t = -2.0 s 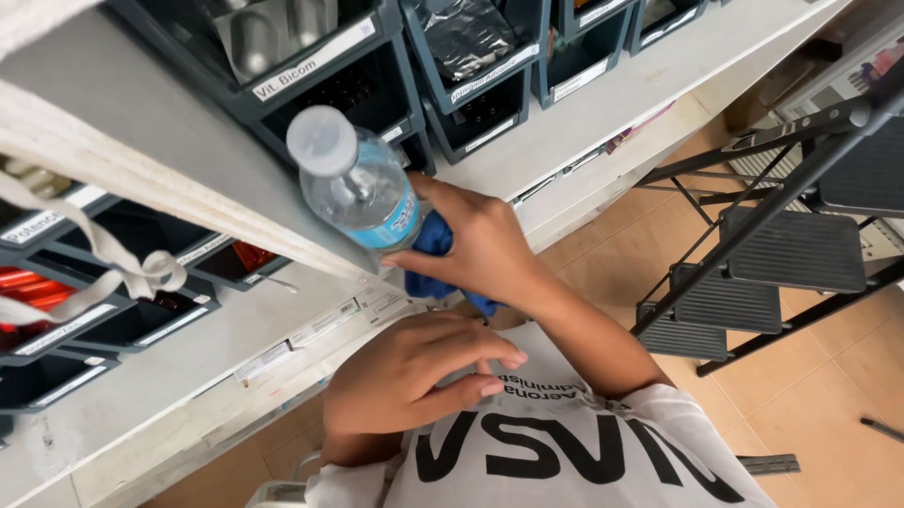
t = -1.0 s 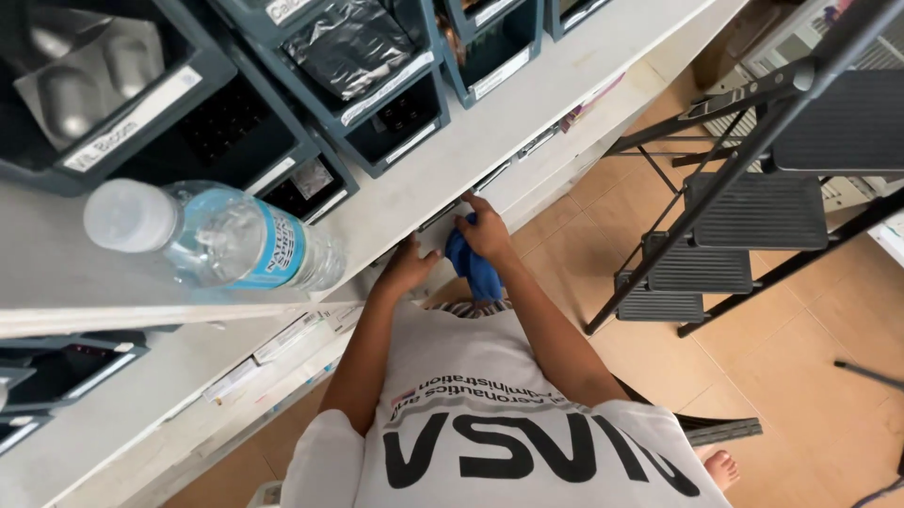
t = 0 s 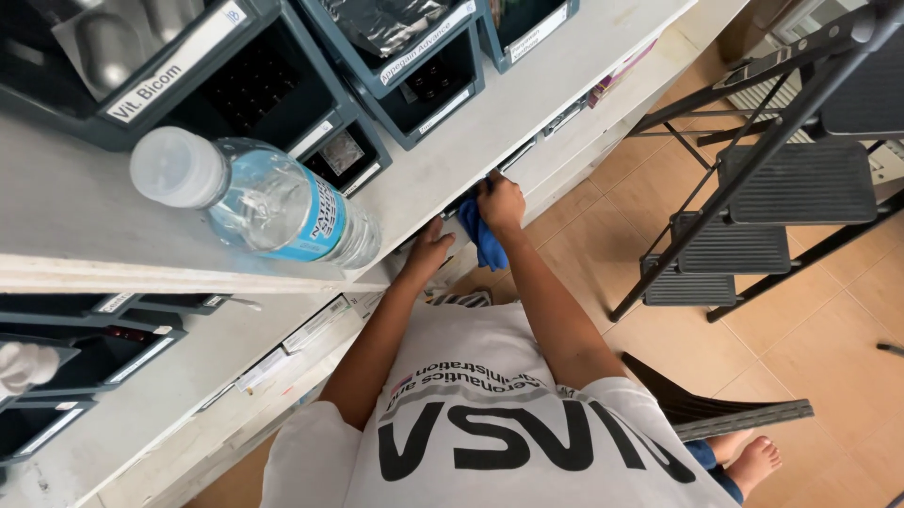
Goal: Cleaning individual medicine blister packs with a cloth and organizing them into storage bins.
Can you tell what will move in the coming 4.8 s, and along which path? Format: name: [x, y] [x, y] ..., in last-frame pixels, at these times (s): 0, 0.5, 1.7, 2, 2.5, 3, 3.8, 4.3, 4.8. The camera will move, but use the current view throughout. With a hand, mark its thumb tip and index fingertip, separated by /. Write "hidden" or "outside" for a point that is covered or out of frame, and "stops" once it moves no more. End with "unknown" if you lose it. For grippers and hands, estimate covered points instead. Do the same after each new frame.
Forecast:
blue cloth: [483, 234] [484, 243] [619, 331] [658, 339] [733, 335] [854, 262] [870, 217] outside outside
gray bin with blue medicine packs: [463, 202] [467, 211] [548, 263] [648, 243] [838, 231] outside outside outside outside
gray bin with pink medicine packs: hidden hidden hidden hidden [707, 253] [858, 188] [867, 125] [901, 140] [903, 132]
teal-gray bin for yellow capsules: hidden hidden hidden hidden [649, 274] [757, 228] hidden hidden hidden
left hand: [454, 234]/[439, 214] [453, 239]/[439, 220] [546, 314]/[536, 271] [611, 294]/[595, 287] [756, 261]/[754, 228] outside outside outside outside
right hand: [481, 182]/[485, 173] [490, 193]/[494, 177] [611, 280]/[612, 267] [671, 293]/[675, 293] [775, 301]/[777, 296] outside outside outside outside

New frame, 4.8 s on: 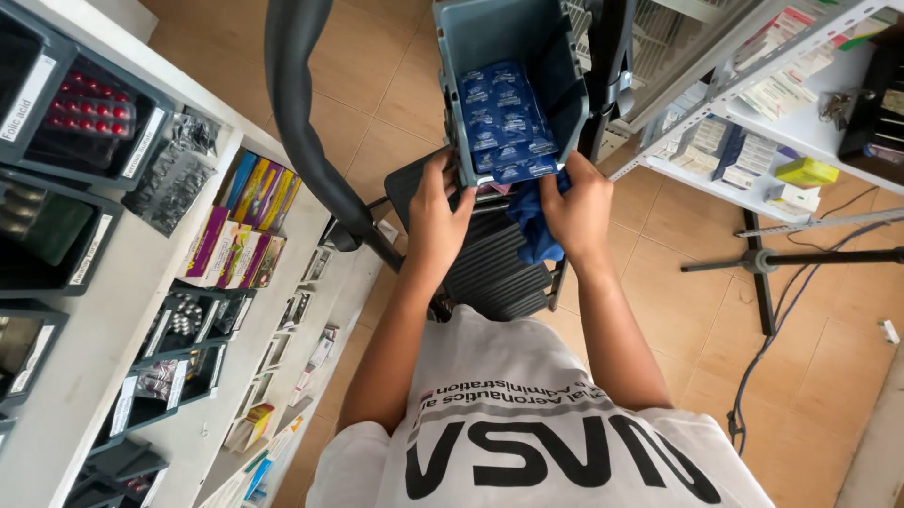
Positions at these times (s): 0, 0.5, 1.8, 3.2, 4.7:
blue cloth: [535, 222] [594, 291] [544, 316] [584, 336] [569, 333]
gray bin with blue medicine packs: [511, 92] [645, 148] [520, 267] [597, 300] hidden
gray bin with pink medicine packs: [497, 185] [545, 182] hidden [519, 277] [519, 277]
left hand: [475, 184]/[451, 148] [539, 232]/[518, 191] [488, 261]/[483, 239] [551, 308]/[558, 312] [521, 334]/[518, 334]
right hand: [547, 166]/[555, 163] [633, 244]/[644, 249] [531, 287]/[548, 257] [605, 313]/[609, 295] [589, 307]/[599, 305]

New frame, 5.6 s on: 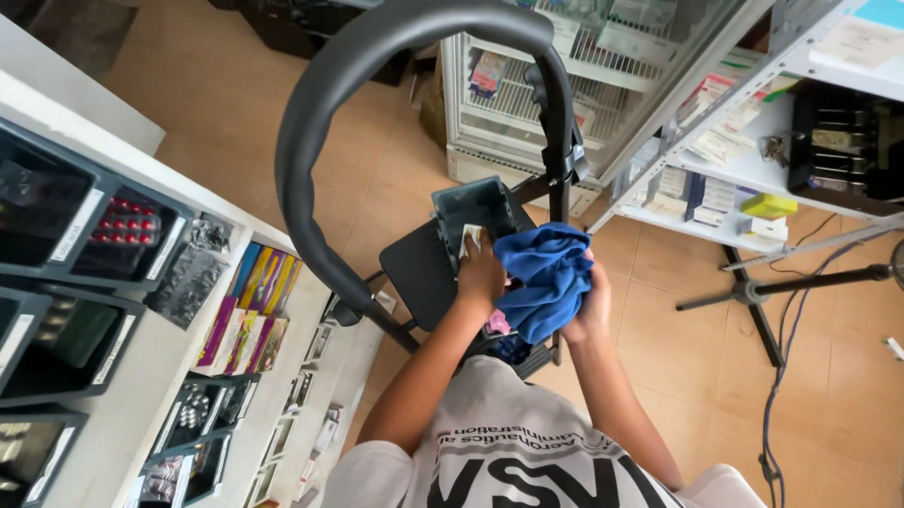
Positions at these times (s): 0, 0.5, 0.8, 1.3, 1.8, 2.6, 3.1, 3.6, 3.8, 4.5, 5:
blue cloth: [544, 279] [559, 270] [502, 292] [492, 301] [553, 280] [492, 287] [468, 299] [482, 322] [471, 332] [473, 352] [481, 353]
blister pack of yellow capsules: [470, 240] [503, 288] [497, 293] [485, 303] [471, 316] [431, 320] [439, 338] [459, 344] [441, 353] [449, 332] [457, 325]
left hand: [511, 283]/[491, 238] [507, 248]/[510, 241] [472, 264]/[499, 234] [453, 300]/[483, 256] [427, 279]/[492, 258] [409, 306]/[463, 227] [412, 315]/[476, 235] [437, 319]/[485, 243] [423, 321]/[478, 237] [412, 313]/[483, 249] [422, 310]/[488, 247]
right hand: [589, 253]/[566, 246] [605, 252]/[603, 225] [480, 327]/[493, 293] [479, 318]/[489, 313] [551, 279]/[567, 269] [496, 308]/[489, 289] [466, 321]/[460, 308] [479, 309]/[476, 298] [470, 336]/[471, 326] [467, 345]/[466, 336] [468, 347]/[469, 336]

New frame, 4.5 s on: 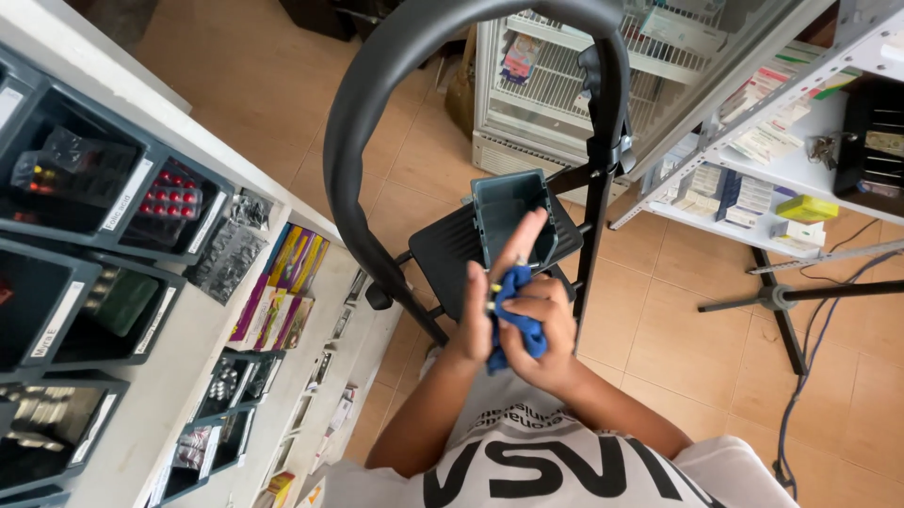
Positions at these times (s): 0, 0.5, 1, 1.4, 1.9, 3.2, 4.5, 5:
blue cloth: [516, 317] [522, 320] [527, 294] [576, 272] [615, 260] [596, 302] [659, 348] [630, 236]
gray bin with pink medicine packs: [530, 288] [530, 288] [530, 288] [530, 288] [530, 288] [530, 288] [584, 278] [557, 182]
teal-gray bin for yellow capsules: [511, 214] [511, 214] [511, 214] [511, 214] [511, 214] [534, 187] [527, 217] [527, 217]
blister pack of yellow capsules: [497, 294] [504, 287] [506, 295] [548, 319] [517, 228] [517, 207] stops
left hand: [464, 270]/[531, 214] [474, 268]/[536, 214] [469, 268]/[533, 209] [536, 287]/[573, 253] [525, 205]/[514, 190] [509, 235]/[493, 200] [553, 334]/[550, 310] [519, 345]/[515, 310]
right hand: [507, 312]/[511, 301] [508, 315]/[512, 301] [518, 286]/[525, 277] [583, 251]/[590, 244] [662, 237]/[668, 235] [592, 263]/[591, 250] [637, 301]/[646, 303] [619, 182]/[634, 186]

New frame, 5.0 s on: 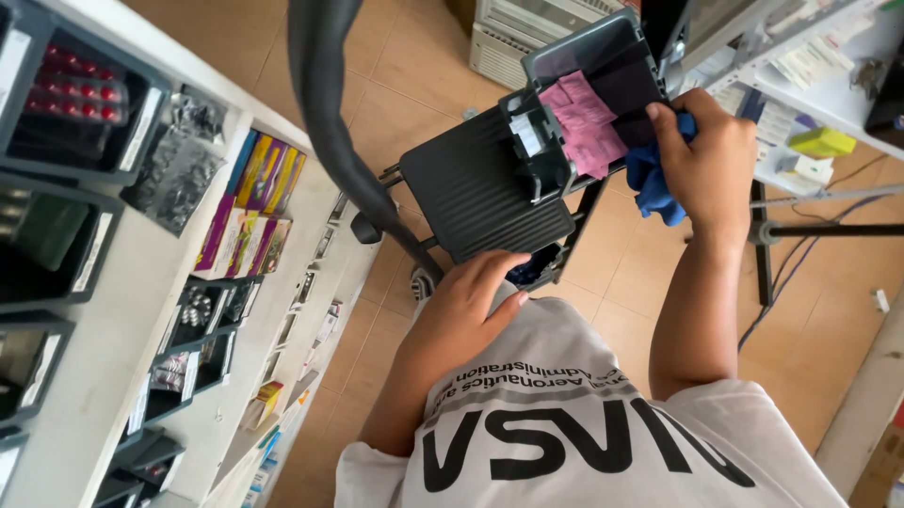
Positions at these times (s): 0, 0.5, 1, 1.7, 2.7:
gray bin with pink medicine packs: [596, 99] [586, 114] [585, 108] [586, 105] [589, 112]
left hand: [525, 295]/[523, 255] [513, 300]/[511, 263] stops
right hand: [657, 108]/[672, 115] [640, 117]/[661, 116] [640, 108]/[660, 114] [644, 104]/[664, 113] [647, 110]/[666, 122]

